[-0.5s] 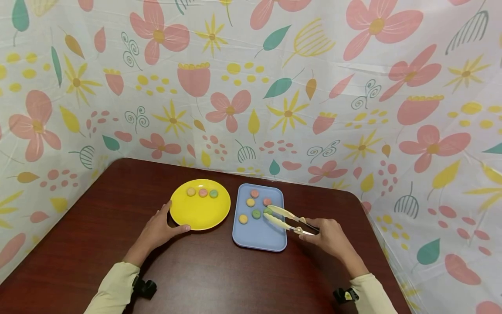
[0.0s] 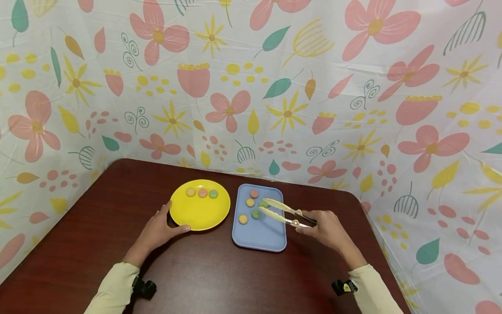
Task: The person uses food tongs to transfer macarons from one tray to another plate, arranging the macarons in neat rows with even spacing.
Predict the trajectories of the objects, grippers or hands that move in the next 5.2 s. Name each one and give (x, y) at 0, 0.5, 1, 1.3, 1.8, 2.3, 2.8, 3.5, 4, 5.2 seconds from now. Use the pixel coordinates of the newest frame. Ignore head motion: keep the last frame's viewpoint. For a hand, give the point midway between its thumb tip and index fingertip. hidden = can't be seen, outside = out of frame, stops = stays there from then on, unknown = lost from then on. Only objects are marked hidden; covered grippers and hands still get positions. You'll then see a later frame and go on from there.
cream-tipped food tongs: (288, 215) (277, 206) (259, 198) (248, 195) (231, 195) (221, 196) (217, 198) (213, 200) (212, 201) (259, 203)
green macaron: (264, 205) (251, 198) (233, 192) (222, 190) (206, 190) (197, 194) (192, 197) (189, 199) stops
right hand: (306, 220) (295, 211) (277, 204) (266, 200) (250, 198) (239, 200) (233, 202) (229, 204) (229, 204) (274, 208)

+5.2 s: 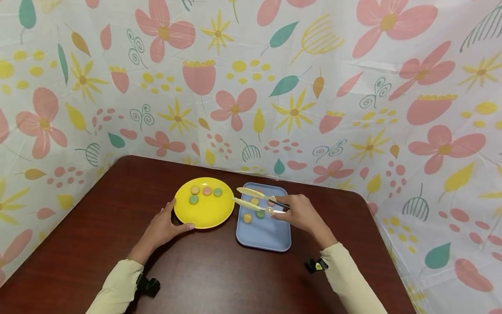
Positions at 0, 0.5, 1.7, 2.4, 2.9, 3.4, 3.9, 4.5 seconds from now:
cream-tipped food tongs: (264, 202) (275, 213) (285, 223) (287, 221) (284, 213) (272, 201) (257, 195) (239, 196)
green macaron: (260, 214) (260, 214) (261, 212) (262, 210) (260, 202) (248, 192) (232, 187) (215, 190)
right hand: (279, 208) (292, 219) (302, 228) (303, 227) (302, 218) (290, 207) (275, 201) (256, 200)

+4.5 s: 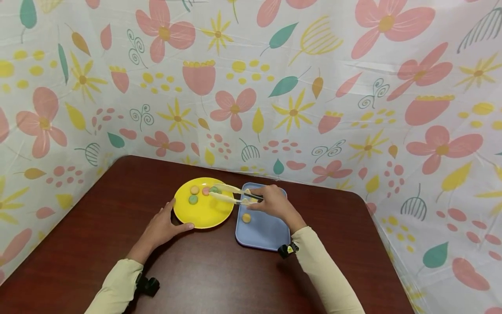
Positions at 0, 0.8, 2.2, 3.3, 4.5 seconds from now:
cream-tipped food tongs: (238, 195) (229, 200) (249, 203) (273, 225) (273, 225)
green macaron: (214, 189) (206, 195) (204, 201) stops
right hand: (255, 200) (245, 205) (267, 208) (289, 229) (290, 230)

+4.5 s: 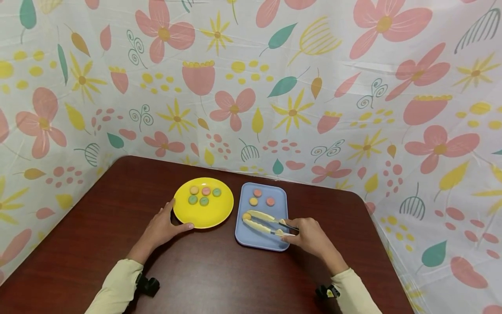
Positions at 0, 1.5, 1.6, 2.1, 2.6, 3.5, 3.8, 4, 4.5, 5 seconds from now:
cream-tipped food tongs: (273, 224) (257, 207) (255, 207) (250, 203) (244, 203) (239, 203) (245, 202) (253, 199) (274, 199) (276, 204)
yellow macaron: (246, 216) (230, 201) (229, 200) (224, 198) (220, 199) (216, 201) stops
right hand: (290, 230) (274, 211) (273, 211) (266, 208) (261, 207) (257, 209) (262, 207) (269, 205) (291, 204) (294, 209)

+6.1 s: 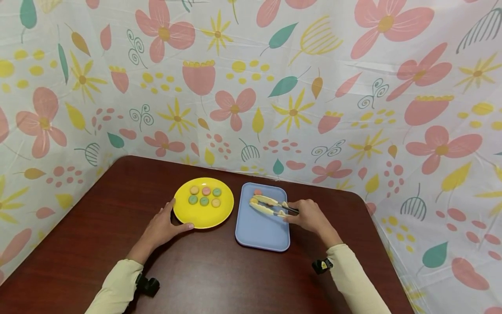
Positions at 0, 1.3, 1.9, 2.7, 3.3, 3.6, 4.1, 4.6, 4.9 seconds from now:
cream-tipped food tongs: (276, 207) (264, 199) (243, 198) (222, 205) (217, 209) (216, 212) (217, 209) (245, 198) (263, 199)
yellow macaron: (254, 201) (239, 193) (219, 195) (197, 202) (193, 207) (192, 209) stops
right hand: (293, 212) (282, 205) (261, 203) (240, 209) (235, 212) (233, 213) (236, 211) (262, 205) (280, 205)

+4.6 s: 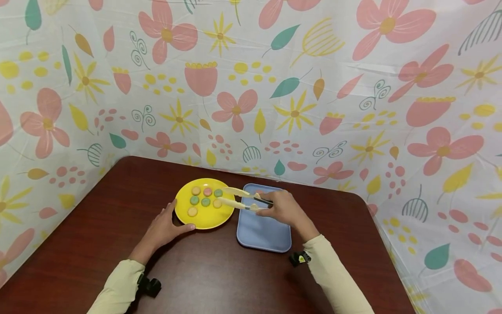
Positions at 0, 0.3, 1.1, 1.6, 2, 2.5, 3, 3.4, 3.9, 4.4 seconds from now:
cream-tipped food tongs: (246, 199) (265, 200) (292, 207) (293, 211) (294, 211) (287, 207) (276, 205) (263, 205) (249, 205) (248, 206)
pink macaron: (272, 202) (272, 202) (272, 202) (272, 202) (272, 200) (264, 197) (252, 197) (239, 197) (217, 209) (217, 209)
right hand: (264, 205) (281, 206) (309, 212) (310, 215) (310, 215) (304, 213) (292, 212) (280, 211) (266, 211) (265, 212)

